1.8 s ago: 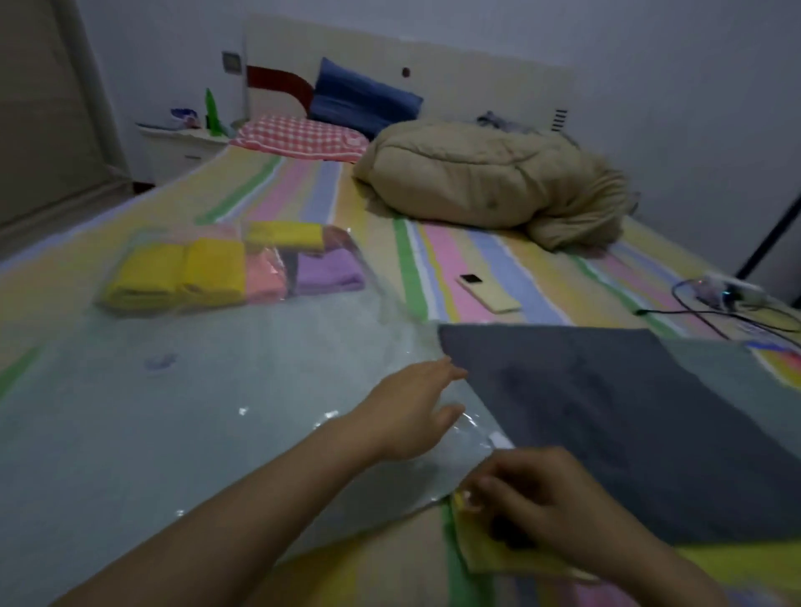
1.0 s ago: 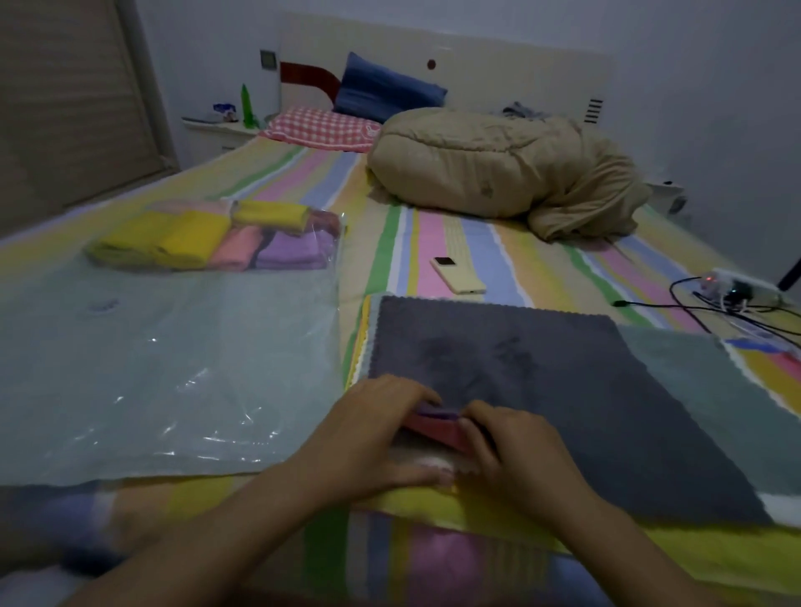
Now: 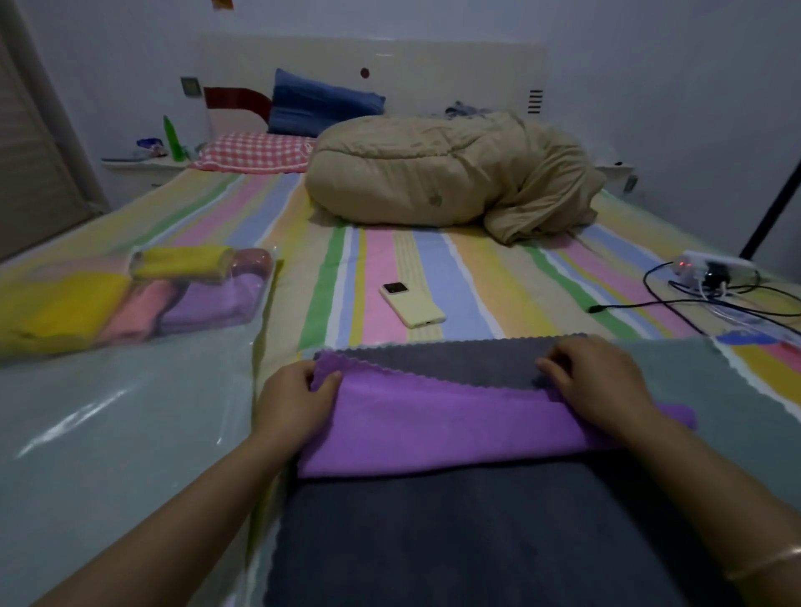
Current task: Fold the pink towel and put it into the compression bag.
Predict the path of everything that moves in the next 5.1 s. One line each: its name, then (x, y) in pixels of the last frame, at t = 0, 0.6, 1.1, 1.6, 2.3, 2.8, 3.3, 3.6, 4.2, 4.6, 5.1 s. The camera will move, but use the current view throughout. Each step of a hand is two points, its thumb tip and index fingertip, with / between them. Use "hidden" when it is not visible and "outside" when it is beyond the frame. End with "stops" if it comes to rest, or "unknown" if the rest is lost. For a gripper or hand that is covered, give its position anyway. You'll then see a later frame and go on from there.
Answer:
purple towel with dark gray backing: (469, 415) (469, 417) (472, 404) (463, 400) (474, 396) (407, 383) (379, 398) (385, 402) (387, 391) (333, 396) (360, 435)
left hand: (336, 368)/(327, 393) (345, 373)/(331, 394) (332, 359)/(322, 380) (332, 354)/(323, 369) (469, 426)/(454, 365) (307, 359)/(346, 382) (334, 390)/(327, 380) (329, 389)/(311, 365) (389, 381)/(400, 361) (313, 341)/(308, 336) (323, 403)/(332, 336)
right hand: (540, 355)/(553, 362) (551, 392)/(566, 397) (561, 321)/(561, 323) (508, 372)/(507, 341) (595, 431)/(619, 402) (389, 450)/(382, 399) (408, 403)/(398, 370) (411, 408)/(430, 367) (412, 394)/(424, 375) (280, 436)/(315, 410) (367, 439)/(375, 391)

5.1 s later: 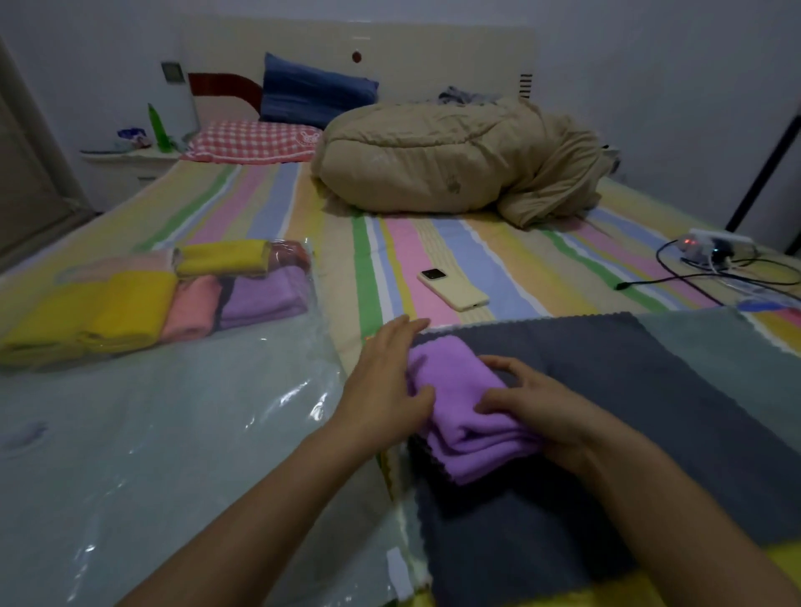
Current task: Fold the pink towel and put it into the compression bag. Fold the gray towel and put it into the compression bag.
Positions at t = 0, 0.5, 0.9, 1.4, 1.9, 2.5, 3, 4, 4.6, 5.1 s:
purple towel with dark gray backing: (466, 407) (477, 438) (478, 443) (457, 434) (379, 499) outside outside (195, 297) stops
clear plastic compression bag: (175, 413) (175, 413) (175, 413) (175, 413) (175, 413) (181, 417) (191, 424) (248, 391) (222, 401) (173, 402)
left hand: (428, 381)/(428, 319) (429, 446)/(463, 407) (435, 446)/(452, 436) (376, 426)/(391, 403) (308, 484)/(333, 468) outside (5, 546)/outside (64, 354)/(67, 355) (156, 332)/(164, 311) (357, 504)/(348, 442)
right hand: (474, 410)/(468, 368) (462, 468)/(473, 391) (461, 467)/(466, 441) (444, 472)/(480, 421) (371, 496)/(363, 477) outside outside (187, 281)/(207, 280) (176, 406)/(206, 397) (497, 573)/(489, 566)

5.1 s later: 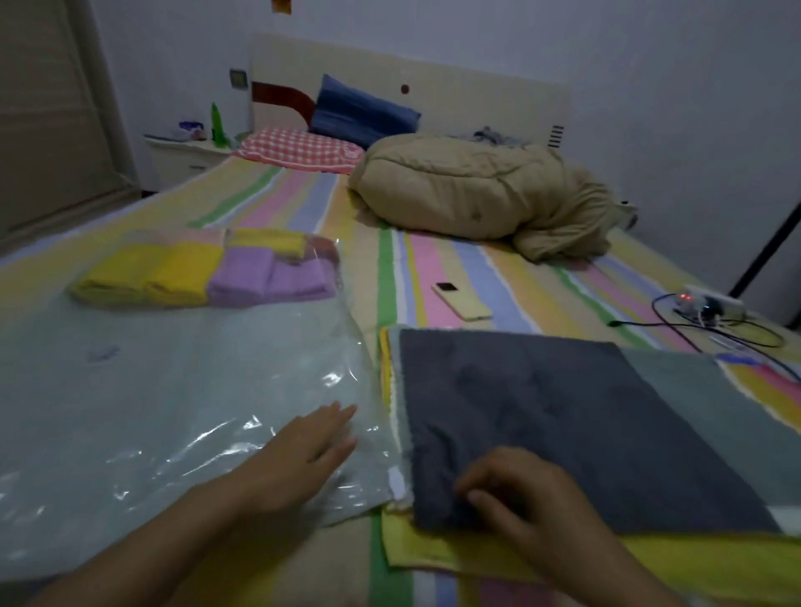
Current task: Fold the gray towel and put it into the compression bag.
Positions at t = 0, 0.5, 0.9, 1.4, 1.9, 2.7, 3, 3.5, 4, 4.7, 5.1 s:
pink towel with dark gray backing: (563, 428) (576, 432) (560, 407) (517, 381) (502, 379) (525, 371) (503, 365) (470, 362) (460, 364) (459, 357) (425, 358)
left hand: (364, 437)/(359, 400) (498, 523)/(467, 469) (444, 382)/(451, 386) (413, 333)/(408, 342) (411, 331)/(402, 337) (520, 378)/(488, 342) (445, 383)/(435, 350) (420, 346)/(423, 359) (416, 353)/(409, 324) (462, 336)/(471, 334) (414, 334)/(403, 315)
right hand: (466, 496)/(461, 490) (506, 479)/(496, 481) (620, 461)/(628, 451) (610, 343)/(611, 341) (591, 344)/(597, 331) (612, 389)/(617, 371) (575, 372)/(591, 336) (446, 435)/(445, 419) (498, 366)/(497, 349) (469, 367)/(486, 347) (413, 393)/(410, 371)

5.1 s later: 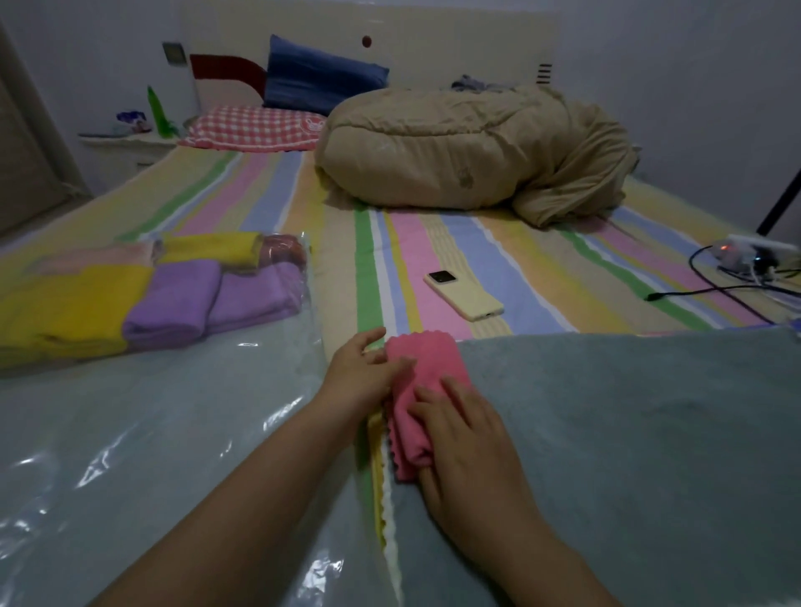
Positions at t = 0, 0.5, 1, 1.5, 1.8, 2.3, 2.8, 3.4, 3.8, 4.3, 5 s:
pink towel with dark gray backing: (425, 394) (455, 419) (476, 441) (518, 553) (409, 580) (385, 568) outside outside outside (211, 298) (230, 281)
clear plastic compression bag: (163, 407) (163, 407) (163, 407) (163, 407) (163, 407) (131, 427) (131, 420) (130, 442) (112, 456) (192, 403) (185, 402)
left hand: (406, 361)/(389, 333) (417, 379)/(414, 324) (438, 490)/(470, 446) (452, 519)/(474, 492) outside/(320, 506) outside outside outside outside (35, 350)/(57, 341) (74, 377)/(93, 370)
right hand: (413, 458)/(407, 417) (464, 424)/(481, 381) (432, 505)/(488, 426) (427, 566)/(479, 488) outside/(412, 578) outside/(401, 552) outside outside (23, 585)/(79, 569) (197, 326)/(235, 306) (177, 298)/(250, 270)

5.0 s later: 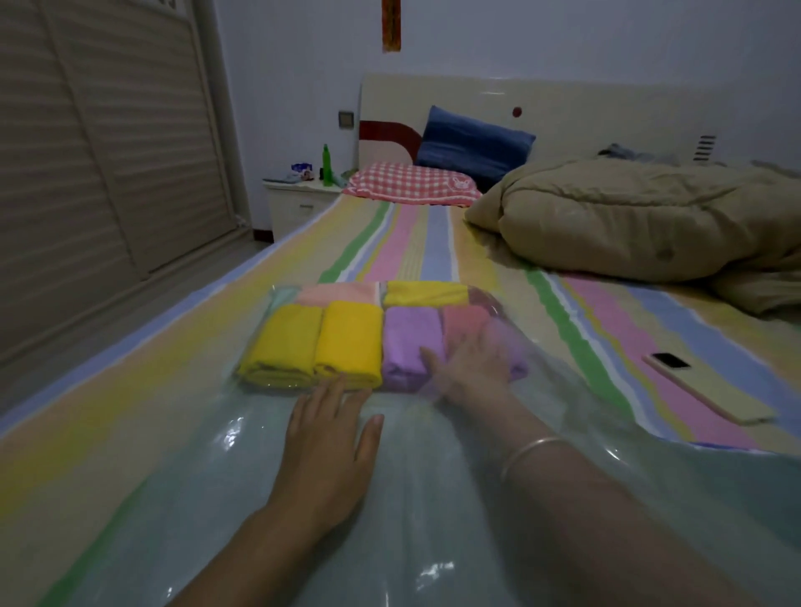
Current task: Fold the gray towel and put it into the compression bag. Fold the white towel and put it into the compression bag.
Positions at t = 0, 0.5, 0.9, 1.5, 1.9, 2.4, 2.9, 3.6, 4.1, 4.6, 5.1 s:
gray-green towel: (738, 519) (738, 519) (738, 519) outside outside outside outside outside outside (781, 605) outside
clear plastic compression bag: (382, 444) (387, 509) (425, 517) stops
left hand: (376, 417)/(365, 407) outside outside outside outside outside outside outside outside outside outside
right hand: (423, 346)/(480, 326) outside outside outside outside outside outside outside (789, 409)/(793, 420) (652, 426)/(656, 428) outside

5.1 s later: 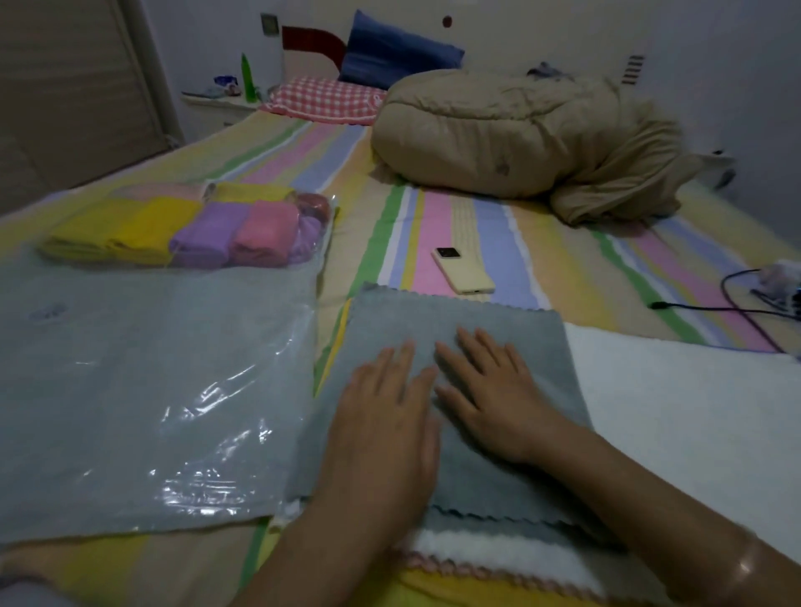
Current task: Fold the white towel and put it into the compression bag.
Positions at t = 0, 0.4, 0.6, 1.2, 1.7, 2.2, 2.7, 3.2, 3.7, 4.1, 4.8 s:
gray-green towel: (451, 400) (463, 407) (462, 408) (447, 399) (424, 398) (388, 401) (381, 402) (396, 382) (433, 439) (442, 439) (434, 377)
left hand: (428, 405)/(422, 373) (469, 525)/(474, 442) (451, 504)/(472, 475) (637, 493)/(555, 455) (433, 428)/(427, 435) (314, 431)/(315, 410) (292, 437)/(305, 388) (364, 482)/(381, 415) (399, 442)/(393, 454) (423, 474)/(434, 438) (412, 342)/(392, 347)
right hand: (435, 382)/(437, 337) (566, 526)/(538, 434) (582, 478)/(546, 424) (538, 324)/(534, 329) (454, 279)/(444, 277) (360, 291)/(364, 274) (443, 477)/(395, 440) (457, 422)/(429, 394) (496, 439)/(519, 490) (494, 443)/(518, 492) (471, 361)/(475, 353)

